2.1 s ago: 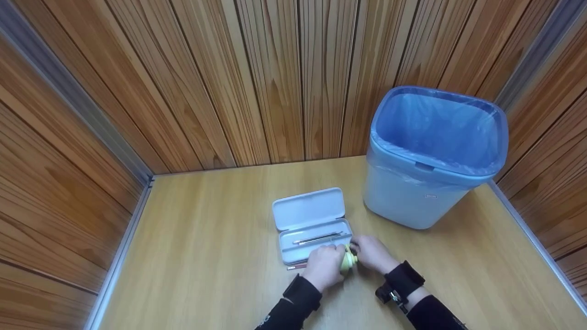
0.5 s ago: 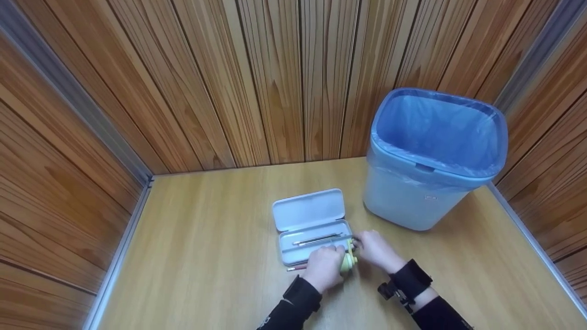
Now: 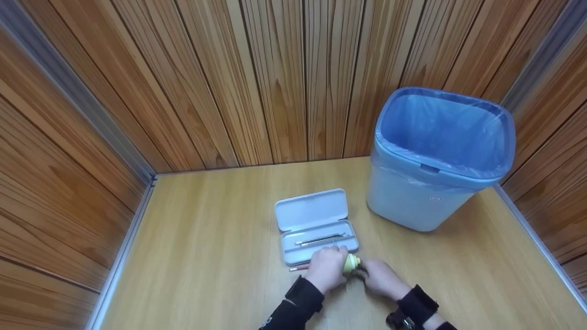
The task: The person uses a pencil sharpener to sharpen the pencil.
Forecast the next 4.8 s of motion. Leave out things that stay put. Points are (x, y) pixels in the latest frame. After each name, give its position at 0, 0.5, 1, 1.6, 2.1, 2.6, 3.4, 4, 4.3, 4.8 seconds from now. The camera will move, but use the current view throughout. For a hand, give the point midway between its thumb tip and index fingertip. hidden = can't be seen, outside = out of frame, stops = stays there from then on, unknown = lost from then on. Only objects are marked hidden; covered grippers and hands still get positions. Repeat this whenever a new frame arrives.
right hand: (362, 274) (369, 280) (364, 252) (362, 266) (366, 285) (368, 268) (359, 257) (368, 284) (369, 273) (359, 244)

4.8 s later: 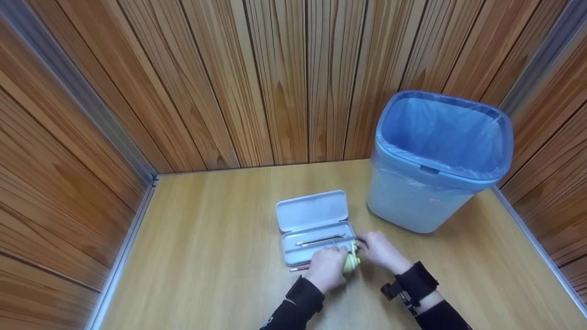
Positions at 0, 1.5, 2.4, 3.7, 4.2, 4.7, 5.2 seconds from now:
right hand: (359, 245) (363, 253) (358, 254) (370, 281) (366, 259) (360, 246) (361, 260)

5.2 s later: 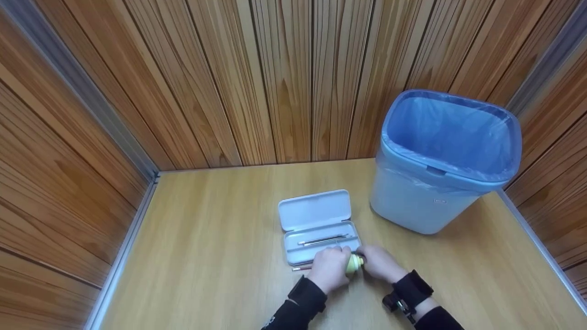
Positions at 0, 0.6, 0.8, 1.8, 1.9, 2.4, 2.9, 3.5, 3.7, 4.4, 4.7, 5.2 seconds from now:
yellow-green hand-crank pencil sharpener: (353, 263) (352, 264) (351, 264) (334, 265) stops
red pencil: (305, 267) (304, 267) (303, 267) (315, 266) (314, 266) (308, 267) (274, 267) (304, 234) (314, 234) (320, 237) stops
left hand: (350, 268) (350, 269) (352, 266) (309, 270) (308, 270) (303, 270) (270, 270) (298, 237) (306, 236) (310, 244) stops
right hand: (364, 260) (363, 271) (363, 271) (331, 267) stops

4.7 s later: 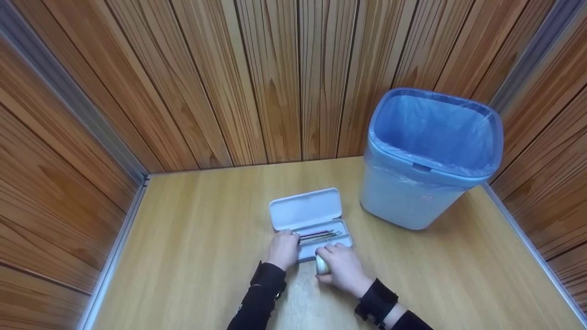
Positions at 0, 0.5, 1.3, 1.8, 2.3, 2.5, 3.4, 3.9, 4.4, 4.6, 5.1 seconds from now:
yellow-green hand-crank pencil sharpener: (325, 263) (324, 264) (324, 264) (324, 264) (325, 265) (325, 265) (327, 265) (338, 261) stops
olive-gold pencil: (313, 238) (311, 239) (294, 237) (284, 268) (295, 267) (297, 267) (301, 267) (288, 270) (294, 267) stops
left hand: (301, 244) (302, 242) (279, 241) (269, 272) (282, 273) (285, 273) (293, 269) (339, 264) stops
right hand: (321, 266) (321, 266) (321, 266) (322, 268) (327, 268) (327, 268) (325, 261) (355, 268) (355, 270) (354, 271) (360, 282)

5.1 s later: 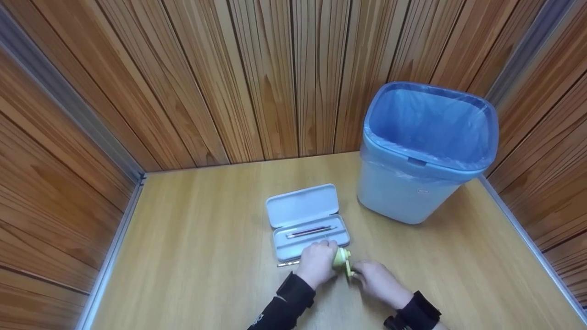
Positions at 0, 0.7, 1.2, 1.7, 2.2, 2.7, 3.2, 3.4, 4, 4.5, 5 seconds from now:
right hand: (358, 277) (356, 249) (351, 238) (349, 237) (349, 239) (348, 241) (351, 249) (354, 255) (358, 267) (361, 277) (360, 265)

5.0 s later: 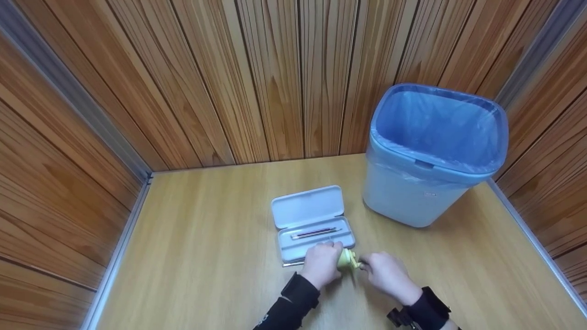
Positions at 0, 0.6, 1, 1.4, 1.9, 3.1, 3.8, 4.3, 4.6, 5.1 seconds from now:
right hand: (365, 268) (358, 244) (355, 239) (353, 244) (359, 261) (357, 243) (359, 264) (362, 278) (364, 278) (361, 252)

